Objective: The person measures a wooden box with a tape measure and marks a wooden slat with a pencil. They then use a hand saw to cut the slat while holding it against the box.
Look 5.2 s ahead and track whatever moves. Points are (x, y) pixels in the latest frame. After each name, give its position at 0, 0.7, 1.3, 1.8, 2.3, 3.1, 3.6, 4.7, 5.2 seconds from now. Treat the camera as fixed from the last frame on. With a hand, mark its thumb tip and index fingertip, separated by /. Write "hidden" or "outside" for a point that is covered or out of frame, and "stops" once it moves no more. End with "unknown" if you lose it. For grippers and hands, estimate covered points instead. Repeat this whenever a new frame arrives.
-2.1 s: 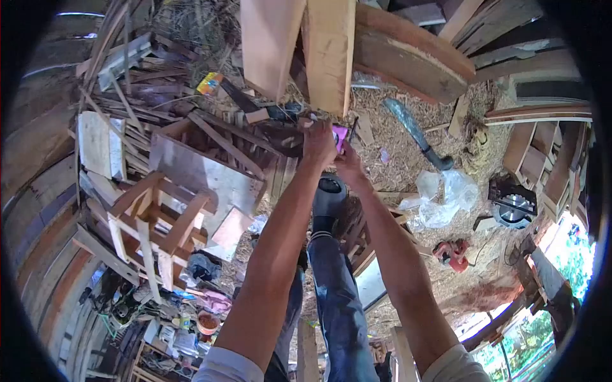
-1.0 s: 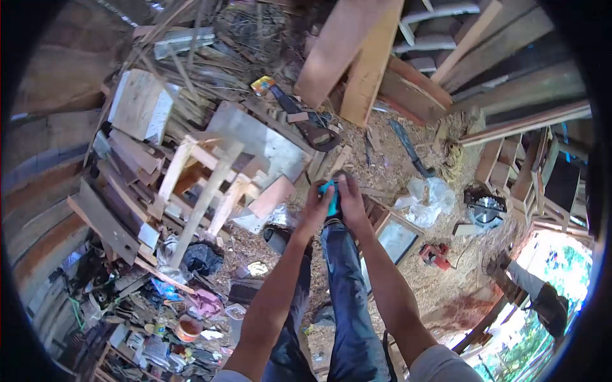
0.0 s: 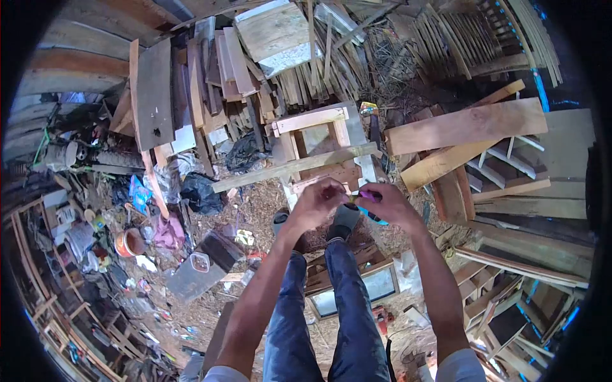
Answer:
pink and blue tape measure: (369, 202) (374, 120) (364, 121) (356, 125) (365, 123) (386, 138) (400, 247) outside outside
left hand: (345, 199)/(343, 194) (279, 137)/(274, 138) (288, 136)/(274, 137) (287, 139)/(279, 140) (287, 139)/(280, 141) (329, 148)/(319, 136) (337, 169)/(338, 154) unknown
right hand: (357, 202)/(363, 195) (372, 124)/(377, 118) (364, 124)/(363, 123) (354, 126)/(357, 123) (361, 129)/(364, 123) (374, 130)/(379, 132) (401, 221)/(393, 218) unknown

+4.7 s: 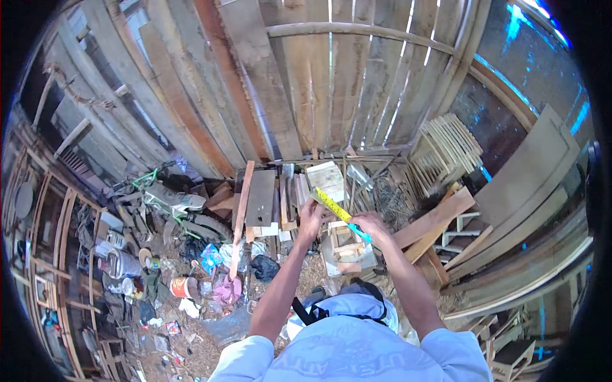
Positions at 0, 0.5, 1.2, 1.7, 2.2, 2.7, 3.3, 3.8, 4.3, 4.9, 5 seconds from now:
pink and blue tape measure: (360, 230) (377, 236) (376, 233) (369, 238) (371, 256) (335, 273) (312, 268) (307, 267) (322, 255) (371, 235) (366, 235)
long pale wooden slat: hidden hidden hidden hidden (302, 216) (302, 216) (285, 252) (286, 257) (299, 223) (347, 232) (346, 233)
left hand: (322, 203)/(324, 195) (342, 200)/(344, 200) (332, 196)/(345, 202) (361, 217)/(358, 207) (353, 242)/(352, 237) (314, 267)/(315, 266) (287, 260)/(287, 256) (287, 267)/(287, 263) (302, 235)/(303, 234) (353, 238)/(354, 237) (351, 239)/(355, 238)
right hand: (350, 222)/(354, 221) (370, 226)/(372, 226) (367, 223)/(371, 222) (362, 229)/(367, 230) (367, 246)/(366, 249) (329, 266)/(329, 269) (309, 261)/(310, 263) (306, 260)/(306, 262) (321, 246)/(319, 248) (367, 231)/(371, 230) (362, 232)/(364, 232)

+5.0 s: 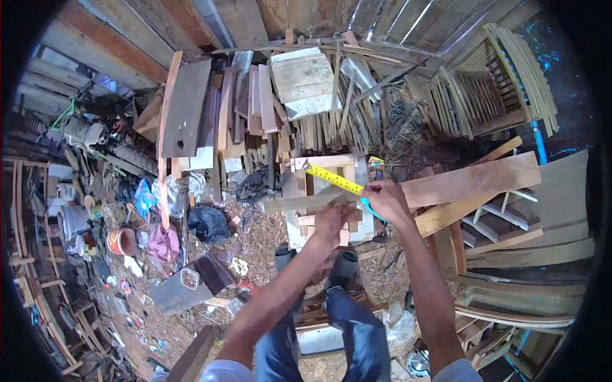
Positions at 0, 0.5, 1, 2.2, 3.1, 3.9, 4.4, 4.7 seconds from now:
pink and blue tape measure: (370, 202) (351, 201) (355, 202) (335, 191) stops
long pale wooden slat: (323, 200) (328, 200) (331, 188) (338, 181) (352, 182) (350, 177) stops
left hand: (335, 201)/(344, 200) (289, 205)/(272, 201) (277, 190)/(275, 190) (271, 192)/(272, 184) (315, 199)/(317, 189) (312, 198)/(315, 183) (318, 197)/(323, 185) (317, 194)/(321, 182)
right hand: (362, 195)/(367, 192) (350, 199)/(354, 195) (355, 197)/(361, 188) (332, 187)/(339, 175) (330, 186)/(341, 175) (333, 184)/(340, 173) (333, 184)/(341, 176) (329, 201)/(338, 183)

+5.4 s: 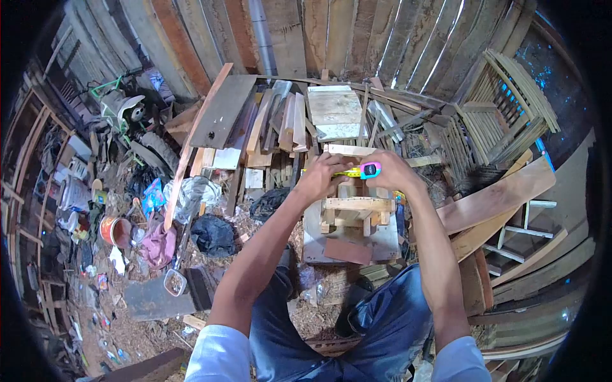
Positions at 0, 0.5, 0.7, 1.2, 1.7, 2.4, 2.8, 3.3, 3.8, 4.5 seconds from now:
pink and blue tape measure: (369, 170) (398, 166) (413, 165) (412, 158) (401, 157) (399, 157) (396, 160) (410, 156) (400, 158) (397, 159)
long pale wooden slat: (378, 165) (381, 162) (386, 163) (385, 157) (384, 158) (383, 159) (382, 160) (390, 159) (385, 159) (384, 161)
left hand: (344, 180)/(350, 165) (344, 177)/(349, 164) (344, 174)/(350, 160) (344, 166)/(350, 155) (344, 166)/(351, 154) (349, 166)/(352, 154) (349, 165)/(353, 153) (357, 165)/(363, 154) (356, 164)/(363, 153) (343, 166)/(349, 153)
right hand: (371, 182)/(366, 167) (395, 178)/(393, 163) (408, 176)/(413, 159) (408, 164)/(415, 148) (398, 169)/(404, 146) (390, 161)/(399, 150) (389, 160)/(397, 147) (403, 156)/(411, 149) (393, 161)/(401, 152) (389, 161)/(399, 157)

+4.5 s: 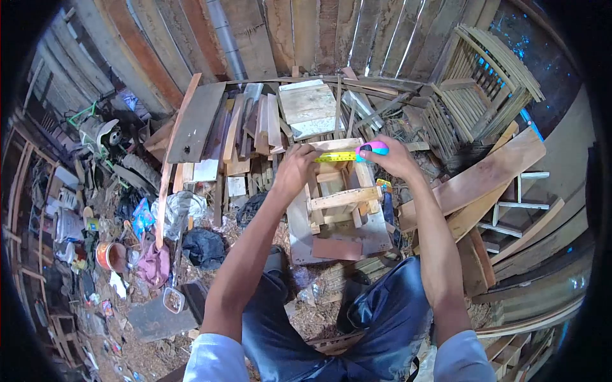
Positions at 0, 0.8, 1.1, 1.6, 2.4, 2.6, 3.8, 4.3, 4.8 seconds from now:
pink and blue tape measure: (372, 151) (371, 151) (370, 150) (383, 140) (373, 150) (376, 149) (374, 146) (372, 151) (376, 143)
left hand: (316, 165)/(321, 151) (295, 168)/(294, 156) (294, 173)/(290, 160) (294, 172)/(294, 157) (296, 168)/(291, 155) (292, 170)/(290, 157) (282, 168)/(280, 156) (285, 167)/(279, 157) (287, 164)/(280, 156)
right hand: (363, 154)/(374, 148) (363, 155)/(375, 149) (361, 157)/(375, 144) (375, 145)/(385, 133) (366, 159)/(375, 138) (373, 162)/(375, 141) (364, 146)/(374, 141) (361, 155)/(373, 144) (373, 158)/(382, 127)

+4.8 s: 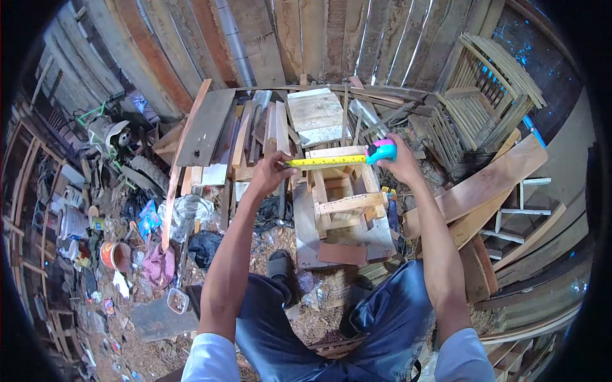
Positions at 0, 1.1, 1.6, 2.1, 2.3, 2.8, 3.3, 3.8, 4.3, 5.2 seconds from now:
pink and blue tape measure: (382, 151) (379, 159) (374, 169) (371, 166) (373, 164) (371, 161) (368, 160) (363, 165) (372, 167) (372, 167)
long pale wooden slat: (355, 160) (355, 162) (356, 156) (355, 155) (355, 153) (354, 155) (350, 157) (351, 157) (370, 148) (357, 142)
left hand: (295, 170)/(289, 162) (290, 163)/(290, 163) (285, 169)/(285, 162) (282, 168)/(280, 161) (285, 170)/(282, 161) (286, 163)/(285, 155) (278, 158)/(277, 156) (282, 170)/(280, 162) (366, 162)/(365, 153) (402, 255)/(399, 253)
right hand: (379, 165)/(388, 135) (373, 173)/(386, 148) (365, 190)/(381, 151) (361, 183)/(377, 148) (361, 178)/(379, 147) (359, 175)/(374, 145) (360, 176)/(372, 147) (351, 180)/(367, 149) (423, 157)/(434, 156) (419, 243)/(418, 243)

